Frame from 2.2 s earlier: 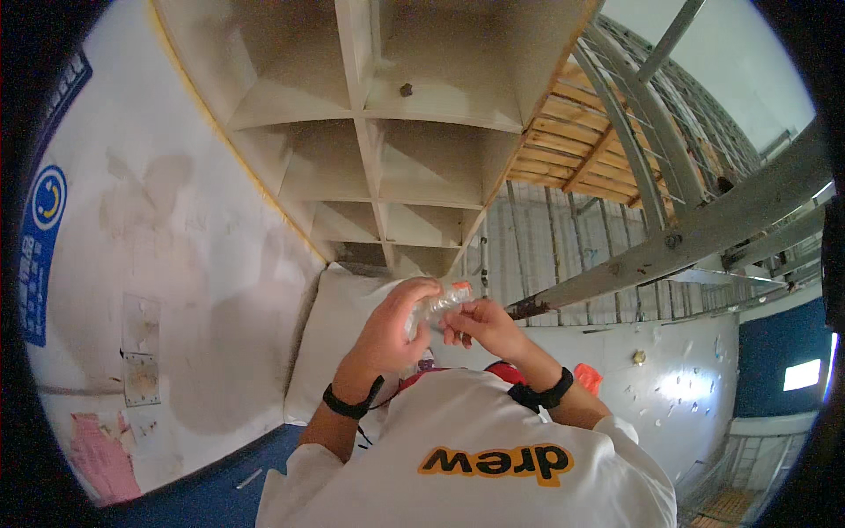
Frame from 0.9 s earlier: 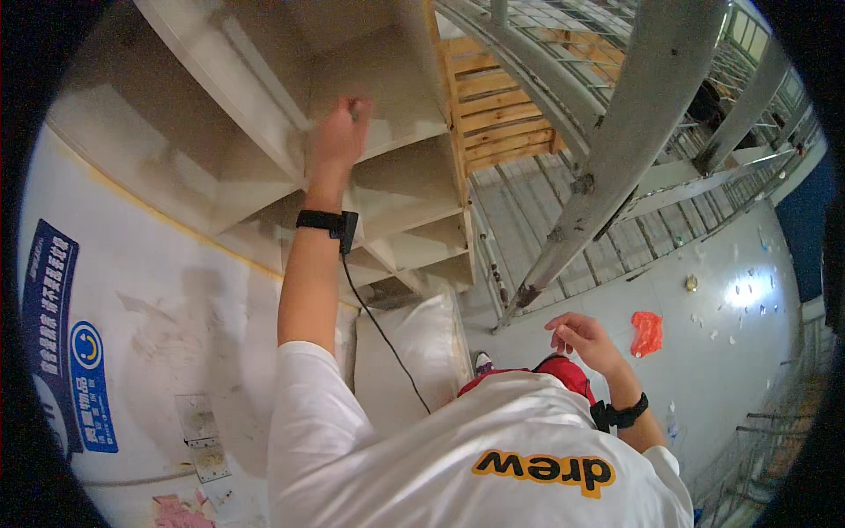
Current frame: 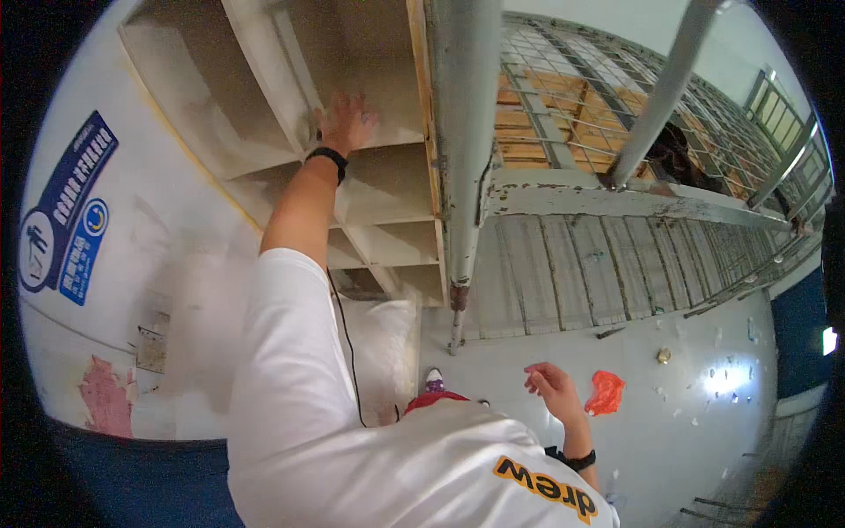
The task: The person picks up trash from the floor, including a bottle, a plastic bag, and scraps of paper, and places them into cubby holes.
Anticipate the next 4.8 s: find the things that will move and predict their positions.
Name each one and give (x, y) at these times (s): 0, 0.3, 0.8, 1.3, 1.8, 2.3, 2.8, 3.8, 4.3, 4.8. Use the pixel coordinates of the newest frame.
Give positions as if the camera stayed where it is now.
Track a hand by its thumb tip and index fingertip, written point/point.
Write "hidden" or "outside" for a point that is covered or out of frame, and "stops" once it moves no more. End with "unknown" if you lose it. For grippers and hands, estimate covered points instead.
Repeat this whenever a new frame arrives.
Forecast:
left hand: (373, 112)/(357, 89) (382, 118)/(374, 103) (351, 125)/(333, 100) (465, 380)/(450, 370) (583, 473)/(573, 460) (612, 422)/(600, 413) (713, 440)/(708, 432) (748, 421)/(741, 418) (775, 415)/(771, 411) (782, 405)/(779, 401)
right hand: (534, 369)/(527, 369) (550, 404)/(544, 404) (558, 427)/(552, 424) (589, 490)/(581, 486) outside outside (690, 516)/(685, 526) (764, 435)/(762, 441) (777, 428)/(776, 434) (787, 426)/(786, 432)

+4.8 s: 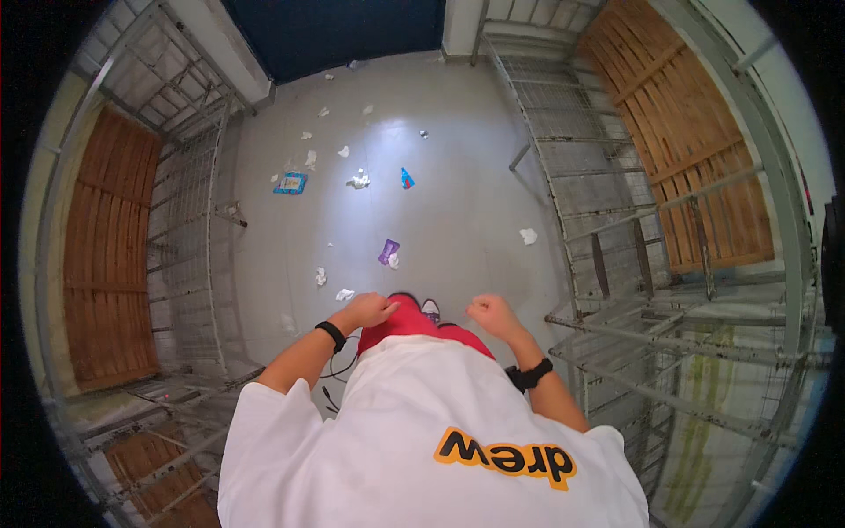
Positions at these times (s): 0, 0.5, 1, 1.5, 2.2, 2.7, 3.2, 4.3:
left hand: (397, 303)/(384, 311) (390, 200)/(382, 216) (387, 102)/(376, 112) (345, 90)/(341, 106) (317, 68)/(317, 72) (302, 51)/(301, 53) (316, 71)/(317, 80) (334, 88)/(337, 91)
right hand: (469, 305)/(488, 308) (455, 157)/(465, 164) (464, 122)/(470, 129) (438, 49)/(448, 51) (375, 14)/(381, 15) (348, 19)/(352, 22) (351, 39)/(356, 41) (370, 63)/(373, 64)

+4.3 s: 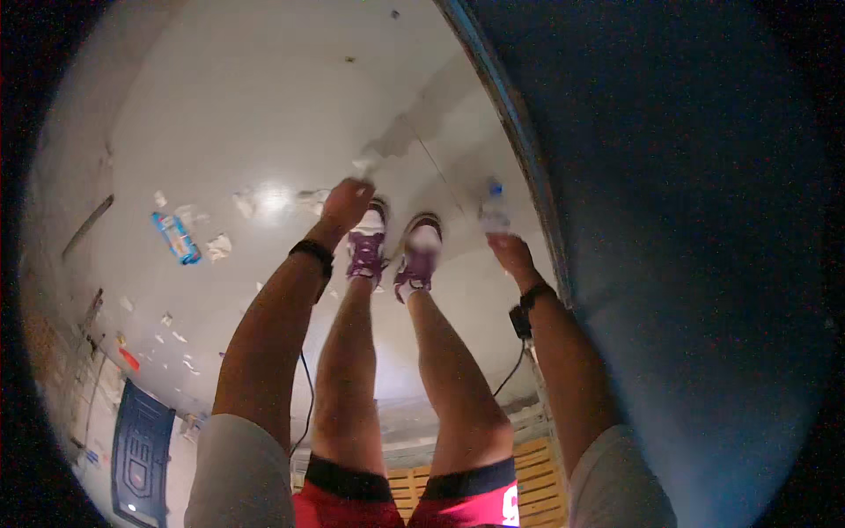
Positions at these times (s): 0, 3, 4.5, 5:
clear plastic bottle with blue cap: (494, 213) (91, 405) stops
crumpled white tissue: (363, 168) hidden (155, 459) (154, 459)
right hand: (488, 235)/(491, 231) (85, 397)/(87, 392) (95, 400)/(94, 396) (99, 400)/(100, 398)

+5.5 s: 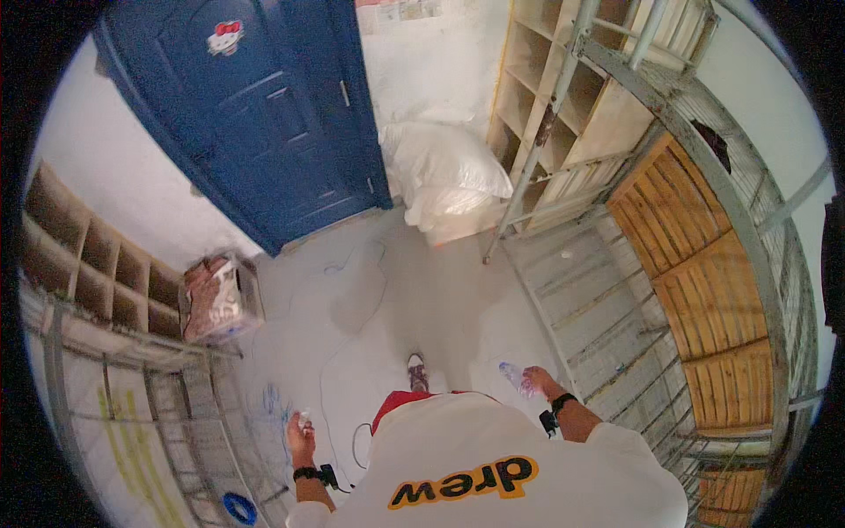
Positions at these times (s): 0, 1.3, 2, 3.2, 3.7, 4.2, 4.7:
clear plastic bottle with blue cap: (516, 379) hidden (411, 396) (505, 120) (605, 64) (595, 70) (599, 55)
crumpled white tissue: (304, 420) (589, 70) hidden (592, 54) stops
left hand: (295, 415)/(301, 413) (594, 61)/(587, 70) (595, 66)/(603, 69) (488, 127)/(514, 130) (610, 64)/(605, 67) (608, 65)/(606, 60) (587, 56)/(588, 58)
right hand: (522, 379)/(520, 374) (507, 339)/(510, 342) (437, 337)/(436, 340) (489, 159)/(509, 139) (527, 216)/(531, 221) (521, 211)/(526, 216) (485, 263)/(489, 267)

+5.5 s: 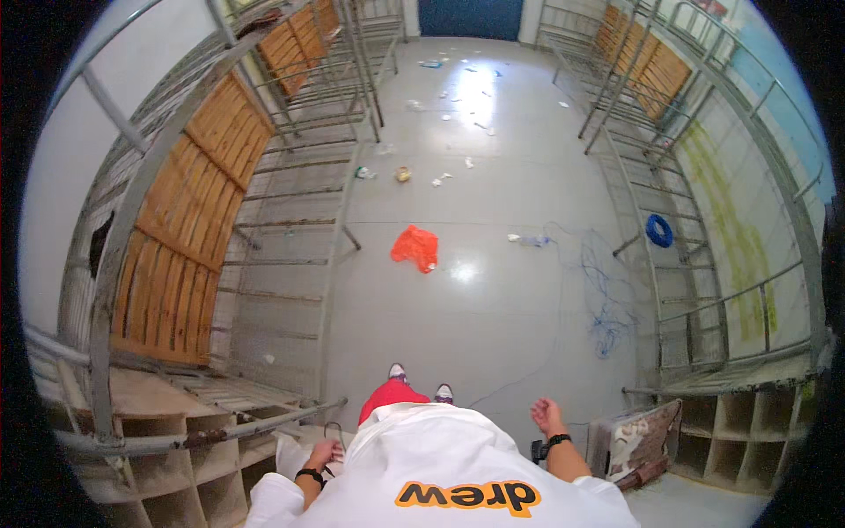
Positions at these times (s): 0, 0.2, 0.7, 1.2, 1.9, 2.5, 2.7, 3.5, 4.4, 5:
left hand: (335, 437)/(340, 442) (359, 395)/(361, 401) (376, 316)/(380, 322) (445, 203)/(445, 212) (469, 144)/(469, 147) (486, 78)/(485, 82) (488, 67)/(487, 71) (467, 43)/(467, 47) (460, 24)/(457, 29) (450, 13)/(449, 22)
right hand: (545, 395)/(540, 396) (524, 394)/(518, 395) (559, 313)/(554, 317) (546, 276)/(543, 282) (568, 139)/(567, 143) (570, 122)/(569, 124) (565, 109)/(564, 110) (531, 47)/(530, 51) (491, 24)/(491, 26) (487, 27)/(487, 29)

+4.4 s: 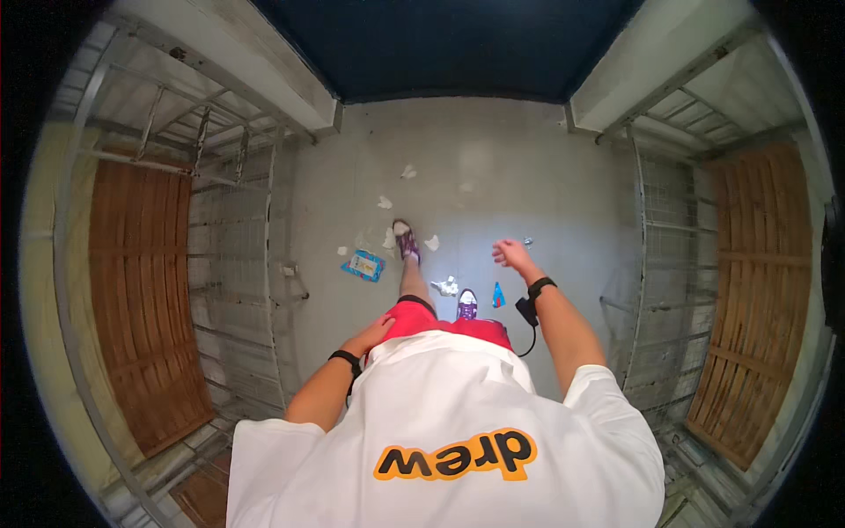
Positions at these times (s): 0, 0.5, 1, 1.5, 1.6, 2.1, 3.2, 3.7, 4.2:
crumpled white tissue: (408, 172) (408, 172) (408, 172) (408, 172) (411, 173) (416, 179) (385, 182) (364, 360) hidden
crumpled white tissue: (466, 186) (466, 186) (466, 186) (466, 186) (468, 187) (462, 189) (508, 207) (522, 186) hidden
left hand: (392, 320)/(388, 316) (359, 248)/(365, 247) (391, 185)/(388, 186) (408, 191)/(412, 182) (408, 192)/(412, 181) (418, 196)/(417, 188) (376, 199)/(373, 198) (371, 363)/(371, 367) (499, 426)/(514, 422)
right hand: (496, 251)/(494, 256) (485, 226)/(484, 233) (481, 195)/(479, 203) (471, 202)/(470, 195) (468, 203)/(468, 196) (468, 198)/(469, 196) (506, 217)/(508, 219) (524, 183)/(527, 186) (415, 248)/(427, 243)

